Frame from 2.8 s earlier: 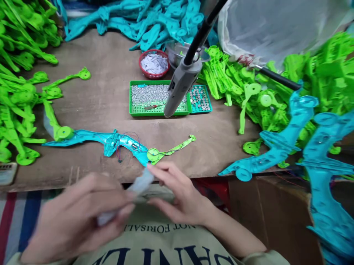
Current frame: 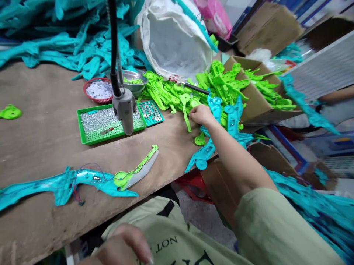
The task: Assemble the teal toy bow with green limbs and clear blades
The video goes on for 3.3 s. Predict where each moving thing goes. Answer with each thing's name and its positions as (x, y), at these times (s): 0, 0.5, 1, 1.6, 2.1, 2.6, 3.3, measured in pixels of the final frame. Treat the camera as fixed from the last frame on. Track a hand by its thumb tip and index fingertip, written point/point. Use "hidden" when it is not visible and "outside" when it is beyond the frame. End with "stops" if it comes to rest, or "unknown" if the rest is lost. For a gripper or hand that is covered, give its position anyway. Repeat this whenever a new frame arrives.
green limb cover with round end: (185, 112) (187, 111) (173, 135) (173, 131) stops
right hand: (191, 117)/(189, 116) (183, 121)/(186, 124) (171, 149)/(177, 153) (158, 150)/(158, 152) (154, 149)/(158, 149) (153, 151)/(159, 148) (156, 148)/(159, 148)

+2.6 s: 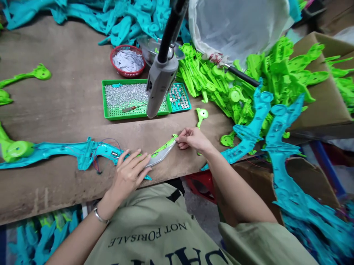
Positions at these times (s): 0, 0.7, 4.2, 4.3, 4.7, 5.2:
green limb cover with round end: (199, 123) (199, 123) (259, 242) (196, 185) (172, 154) (198, 225)
right hand: (172, 140)/(179, 138) (175, 138)/(179, 139) (298, 231)/(288, 209) (241, 163)/(231, 156) (196, 127)/(194, 132) (207, 225)/(196, 218)

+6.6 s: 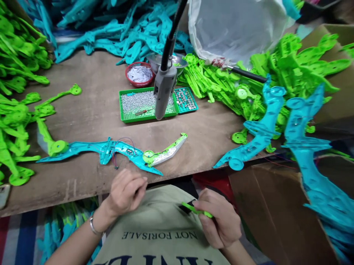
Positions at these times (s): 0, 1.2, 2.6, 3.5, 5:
green limb cover with round end: (196, 211) (197, 174) (171, 157) (167, 150) (168, 149)
left hand: (143, 180)/(148, 181) (142, 186)/(146, 182) (160, 168)/(160, 154) (159, 158)/(159, 148) (161, 163)/(162, 149)
right hand: (200, 212)/(191, 206) (217, 132)/(208, 136) (188, 140)/(189, 140) (181, 134)/(184, 134) (178, 135)/(181, 137)

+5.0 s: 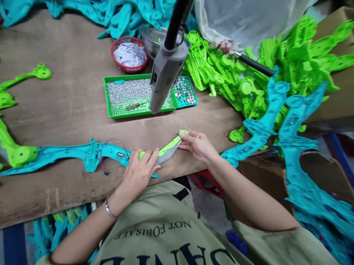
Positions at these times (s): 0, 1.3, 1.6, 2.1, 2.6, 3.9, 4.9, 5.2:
teal toy bow with green limbs: (92, 155) (92, 155) (89, 152) (88, 149) (88, 149) (77, 150) (86, 147) (87, 148)
clear plastic blade: (168, 155) (163, 159) (163, 160) (163, 161) (161, 161) (166, 152) (162, 158) (165, 154)
left hand: (157, 164)/(158, 149) (152, 160)/(152, 145) (151, 171)/(148, 161) (151, 171)/(151, 158) (151, 171)/(149, 158) (142, 165)/(143, 159) (140, 162)/(142, 160) (142, 162)/(143, 159)
right hand: (176, 133)/(179, 135) (163, 149)/(167, 145) (162, 151)/(168, 145) (163, 151)/(169, 145) (160, 153)/(166, 146) (138, 166)/(143, 162) (162, 145)/(163, 144) (176, 131)/(173, 135)

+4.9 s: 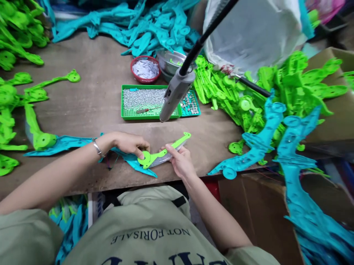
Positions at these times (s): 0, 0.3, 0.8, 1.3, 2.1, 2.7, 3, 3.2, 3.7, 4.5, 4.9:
teal toy bow with green limbs: (98, 140) (99, 141) (99, 148) (98, 148) (91, 142) (100, 143) (109, 146) stops
clear plastic blade: (164, 158) (166, 155) (164, 157) (163, 156) (165, 144) (166, 148) (168, 149) stops
green limb cover with round end: (164, 152) (164, 152) (161, 152) (161, 150) (164, 139) (164, 143) stops
gray electric screwdriver: (177, 93) (177, 93) (177, 93) (177, 93) (177, 93) (177, 93) (177, 93) (177, 93) (183, 74) (170, 86) (188, 112)
left hand: (144, 159)/(145, 158) (145, 159)/(146, 158) (146, 169)/(151, 156) (142, 167)/(151, 154) (135, 150)/(148, 140) (147, 159)/(158, 144) (150, 161)/(160, 150) (149, 162)/(158, 150) (149, 161)/(158, 153) (150, 159)/(148, 145) (149, 158)/(146, 144)
right hand: (165, 145)/(166, 146) (178, 134)/(176, 139) (178, 131)/(180, 135) (178, 130)/(179, 133) (196, 130)/(186, 133) (188, 136)/(183, 135) (182, 136)/(181, 131) (180, 127)/(187, 114) (160, 93)/(164, 80) (153, 90)/(157, 90) (159, 117)/(165, 115)

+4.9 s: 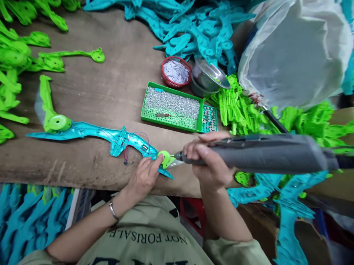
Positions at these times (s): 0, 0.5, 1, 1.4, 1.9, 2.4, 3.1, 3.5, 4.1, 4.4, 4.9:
gray electric screwdriver: (254, 154) (224, 167) (212, 174) (238, 111) (222, 104) (266, 157) (230, 152) (251, 116) (239, 109) (288, 136) (266, 144)
left hand: (157, 167)/(163, 154) (156, 167)/(163, 155) (156, 169)/(164, 155) (168, 174)/(169, 162) (165, 171)/(170, 160) stops
right hand: (203, 140)/(204, 136) (185, 157)/(187, 153) (171, 177)/(174, 168) (205, 103)/(208, 101) (193, 102)/(195, 102) (216, 141)/(222, 138) (193, 152)/(195, 148) (218, 107)/(221, 107) (211, 104)/(214, 104) (239, 120)/(242, 118) (231, 130)/(235, 130)

